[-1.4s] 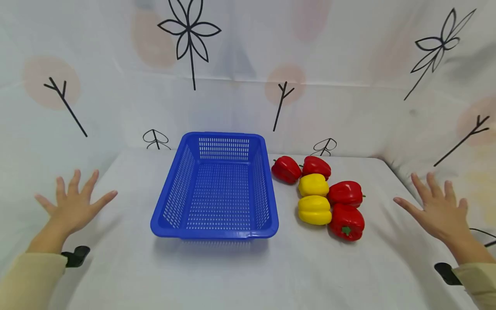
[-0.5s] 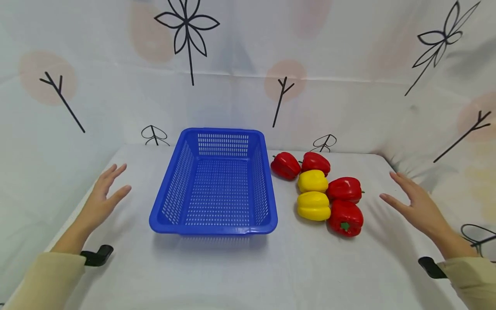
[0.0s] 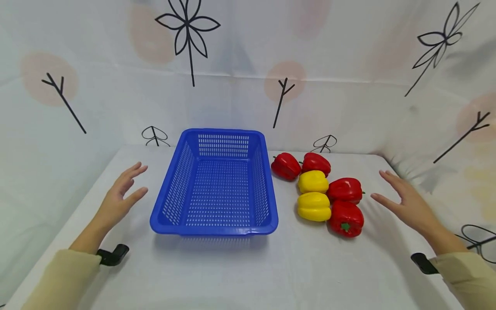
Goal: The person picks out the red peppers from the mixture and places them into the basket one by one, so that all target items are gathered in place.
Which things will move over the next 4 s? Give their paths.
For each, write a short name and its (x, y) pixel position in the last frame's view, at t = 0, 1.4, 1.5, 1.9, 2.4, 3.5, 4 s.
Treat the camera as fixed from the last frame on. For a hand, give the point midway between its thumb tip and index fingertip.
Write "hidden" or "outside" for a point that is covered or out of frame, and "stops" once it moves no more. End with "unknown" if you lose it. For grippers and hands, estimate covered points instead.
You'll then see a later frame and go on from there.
red bell pepper: (345, 190) (345, 190) (345, 190) (345, 190) (344, 189) (346, 174) (336, 166)
left hand: (153, 178) (173, 194) stops
right hand: (386, 184) (364, 187) (363, 188) (358, 189) (357, 189) (362, 173) (351, 164)

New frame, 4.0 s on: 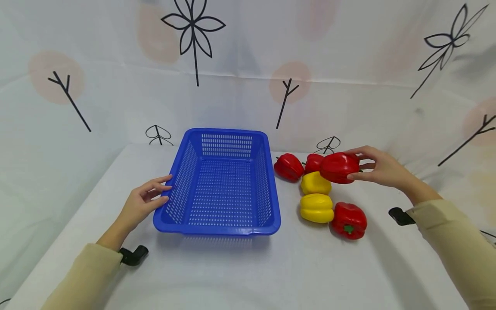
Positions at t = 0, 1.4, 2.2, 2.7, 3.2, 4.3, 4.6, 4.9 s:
red bell pepper: (339, 168) (296, 153) (271, 152) (259, 150) (243, 147) (213, 145) (209, 149) (211, 158)
right hand: (355, 166) (311, 151) (283, 149) (271, 146) (255, 143) (222, 140) (217, 144) (218, 148)

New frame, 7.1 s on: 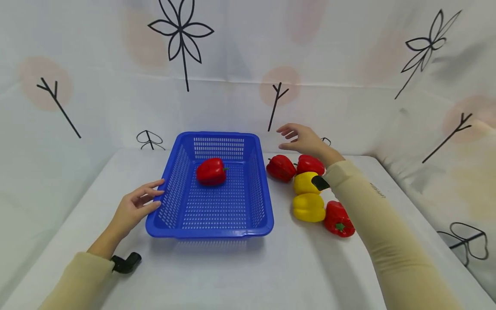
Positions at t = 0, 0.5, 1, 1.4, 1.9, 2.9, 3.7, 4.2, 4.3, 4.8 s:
red bell pepper: (311, 166) (311, 166) (311, 166) (311, 166) (309, 166) (308, 159) (299, 149) (288, 147) (284, 147) (270, 148)
right hand: (286, 139) (310, 144) (320, 151) (319, 155) (318, 164) (318, 157) (309, 146) (297, 145) (294, 145) (279, 145)

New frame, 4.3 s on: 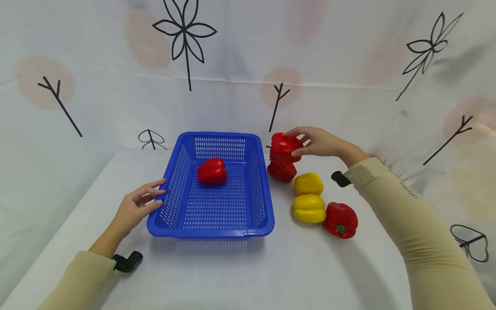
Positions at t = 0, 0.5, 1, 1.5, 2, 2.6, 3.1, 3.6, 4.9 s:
red bell pepper: (286, 147) (272, 148) (254, 151) (237, 153) (218, 158) (199, 176) (210, 201) stops
right hand: (295, 145) (280, 145) (262, 147) (243, 150) (224, 155) (206, 172) (208, 174) (221, 164) (270, 158)

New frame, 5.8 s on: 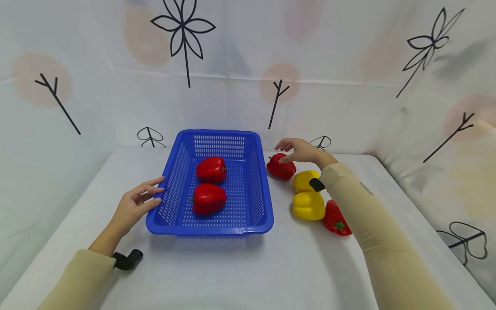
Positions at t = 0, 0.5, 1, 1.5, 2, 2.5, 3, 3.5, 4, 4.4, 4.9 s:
red bell pepper: (281, 166) (281, 166) (280, 165) (281, 161) (283, 154) (281, 149) (277, 145) (266, 144) (253, 147) (245, 151) (237, 159)
right hand: (285, 156) (284, 160) (285, 163) (285, 158) (287, 152) (284, 146) (279, 143) (267, 143) (254, 145) (244, 150) (239, 159)

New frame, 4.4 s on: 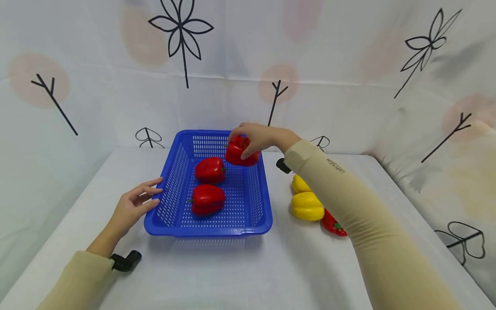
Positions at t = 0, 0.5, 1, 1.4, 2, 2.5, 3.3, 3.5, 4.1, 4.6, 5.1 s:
red bell pepper: (243, 152) (236, 160) (236, 168) (237, 188) stops
red bell pepper: (333, 224) (333, 224) (333, 224) (333, 224) (333, 224) (333, 224) (333, 224) (333, 224) (333, 224) (333, 224) (350, 228)
right hand: (243, 150) (237, 159) (238, 168) (241, 162) (257, 156) (274, 155) (310, 162) (317, 166) (331, 180) (339, 198) (351, 218)

